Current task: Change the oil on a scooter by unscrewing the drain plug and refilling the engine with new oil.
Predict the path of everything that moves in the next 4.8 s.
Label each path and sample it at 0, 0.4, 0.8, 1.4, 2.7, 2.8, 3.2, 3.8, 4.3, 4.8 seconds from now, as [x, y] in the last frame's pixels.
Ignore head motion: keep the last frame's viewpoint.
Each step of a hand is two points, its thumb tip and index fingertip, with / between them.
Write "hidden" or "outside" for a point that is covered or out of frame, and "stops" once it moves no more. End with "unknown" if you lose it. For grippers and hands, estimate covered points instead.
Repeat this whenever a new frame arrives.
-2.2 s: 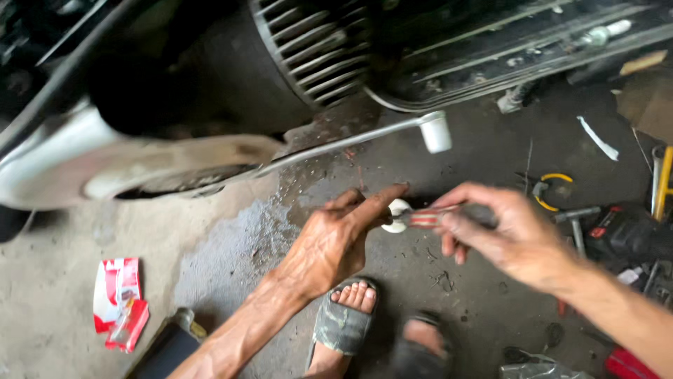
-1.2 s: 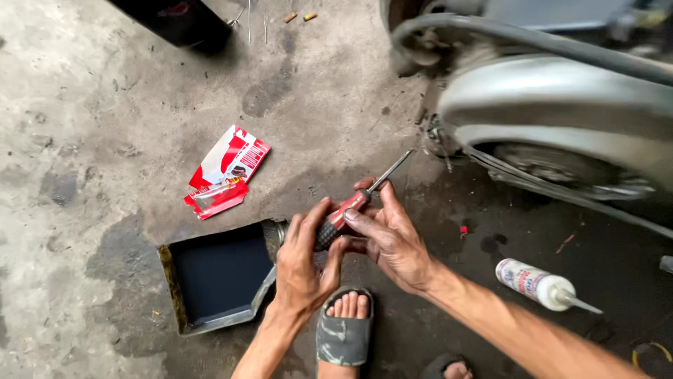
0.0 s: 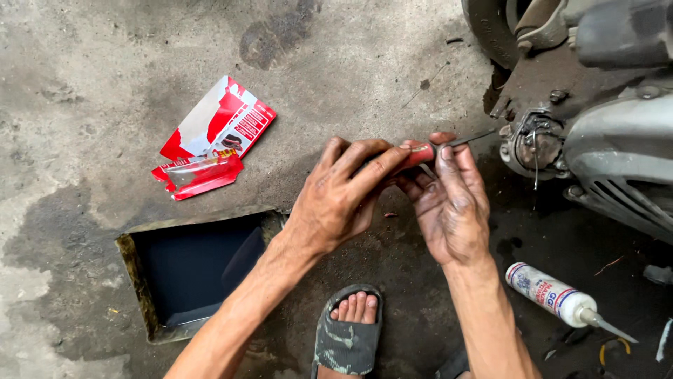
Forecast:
red and black handled screwdriver: [426, 154] [435, 136] [447, 141] [462, 149] [451, 153] [440, 157] [439, 156] [437, 152] [443, 151] [444, 156]
left hand: [387, 177]/[406, 147] [392, 157]/[430, 133] [407, 196]/[445, 139] [437, 173]/[437, 144] [404, 155]/[405, 157] [405, 160]/[403, 161] [402, 162]/[401, 163] [412, 165]/[412, 167] [433, 180]/[412, 173] [432, 176]/[415, 165]
right hand: [445, 154]/[437, 141] [453, 138]/[447, 129] [466, 143]/[463, 128] [483, 142]/[468, 141] [488, 130]/[450, 141] [476, 119]/[444, 161] [499, 94]/[491, 142] [458, 108]/[478, 147] [482, 119]/[457, 117] [463, 146]/[446, 139]

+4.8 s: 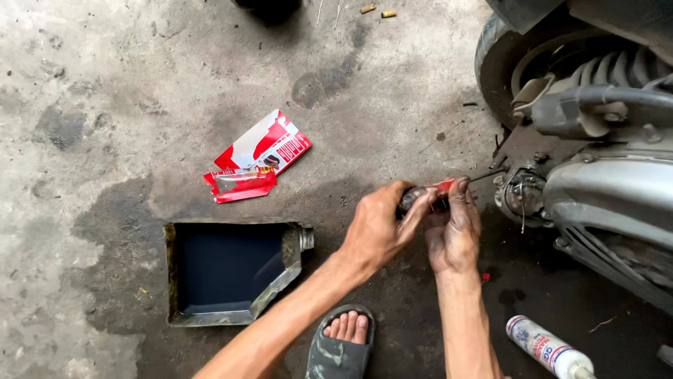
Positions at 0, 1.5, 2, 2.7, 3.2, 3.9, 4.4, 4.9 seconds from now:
red and black handled screwdriver: [444, 188] [449, 203] [446, 205] [444, 209] [459, 210] [462, 246] [431, 224] [425, 217]
left hand: [430, 199]/[419, 191] [420, 211]/[415, 228] [435, 225]/[424, 206] [436, 233]/[432, 213] [448, 252]/[449, 212] [410, 174]/[405, 164] [431, 170]/[435, 172] [375, 202]/[383, 197]
right hand: [462, 184]/[450, 178] [452, 204]/[447, 186] [464, 199]/[448, 186] [455, 212]/[450, 191] [468, 210]/[457, 197] [457, 245]/[458, 233] [441, 237]/[449, 229] [412, 229]/[426, 216]

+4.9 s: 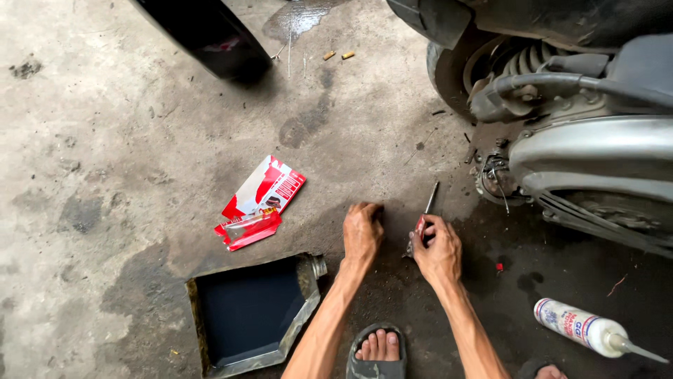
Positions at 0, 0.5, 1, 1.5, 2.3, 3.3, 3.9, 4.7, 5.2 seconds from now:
white gear oil bottle with nozzle: [579, 326] [579, 326] [579, 326] [579, 326] [504, 277] [418, 200] [420, 179] [445, 193] [473, 186]
cut-open jug oil drain pan: [252, 313] [248, 315] [212, 328] [220, 303] [220, 303] [220, 303] [220, 303] [172, 358] [180, 363]
left hand: [376, 218]/[382, 212] [345, 285]/[323, 262] [306, 302]/[289, 287] [404, 264]/[394, 245] [468, 300]/[466, 252] [413, 229]/[400, 184] [416, 206]/[402, 166] [246, 306]/[235, 316] [291, 218]/[261, 173]
right hand: [415, 234]/[425, 220] [329, 260]/[313, 251] [311, 286]/[297, 271] [531, 308]/[547, 338] [479, 267]/[510, 274] [400, 205]/[433, 189] [400, 184]/[433, 165] [425, 209]/[459, 190] [455, 201]/[476, 170]

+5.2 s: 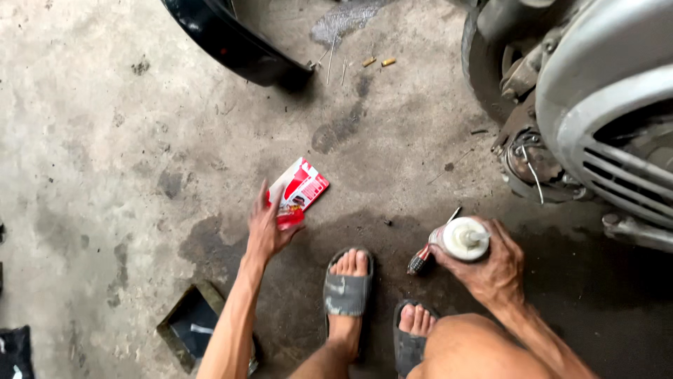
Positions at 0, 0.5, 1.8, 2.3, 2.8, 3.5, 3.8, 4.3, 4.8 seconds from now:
white gear oil bottle with nozzle: [461, 240] [481, 208] [432, 145] [442, 142] [450, 156] [451, 151] [451, 151] [446, 148] [443, 152]
left hand: [303, 225]/[281, 185] [236, 284]/[230, 266] [500, 98]/[488, 115] [488, 86]/[495, 100] [468, 81]/[502, 110] [461, 91]/[505, 108] [461, 99]/[505, 107] [458, 97]/[503, 108] [462, 98]/[503, 113]
right hand: [436, 252]/[466, 226] [452, 216]/[487, 194] [423, 141]/[446, 167] [450, 159]/[451, 161] [481, 168]/[452, 172] [491, 157]/[469, 161] [489, 154]/[465, 159] [478, 151]/[461, 159] [472, 155]/[445, 160]

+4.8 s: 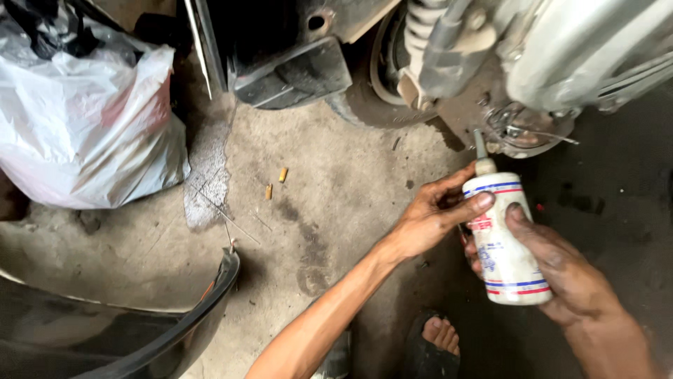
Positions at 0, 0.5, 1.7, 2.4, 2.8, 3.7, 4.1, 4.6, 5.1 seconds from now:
left hand: [486, 201]/[488, 166] [490, 193]/[496, 164] [482, 199]/[485, 163] [480, 198]/[483, 165] [478, 195]/[477, 163] [480, 197]/[484, 179] [479, 182]/[483, 179] [451, 138]/[477, 178] [478, 158]/[484, 173]
right hand: [510, 213]/[475, 224] [505, 206]/[467, 231] [497, 210]/[463, 223] [500, 206]/[465, 216] [497, 209]/[462, 221] stops

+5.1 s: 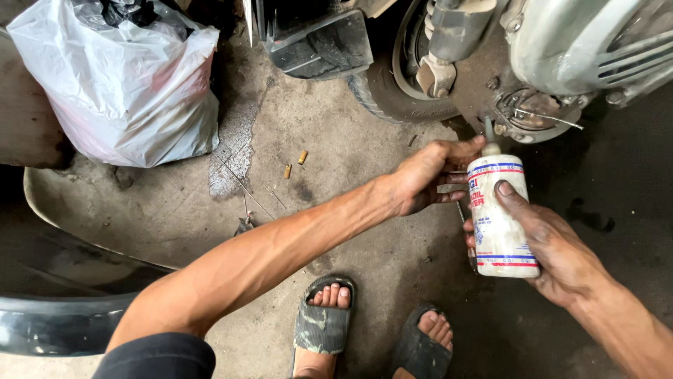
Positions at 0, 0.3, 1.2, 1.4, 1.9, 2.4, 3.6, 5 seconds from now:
left hand: [486, 139]/[492, 157] [487, 151]/[493, 156] [489, 154]/[501, 161] [490, 154]/[498, 162] [488, 151]/[498, 162] stops

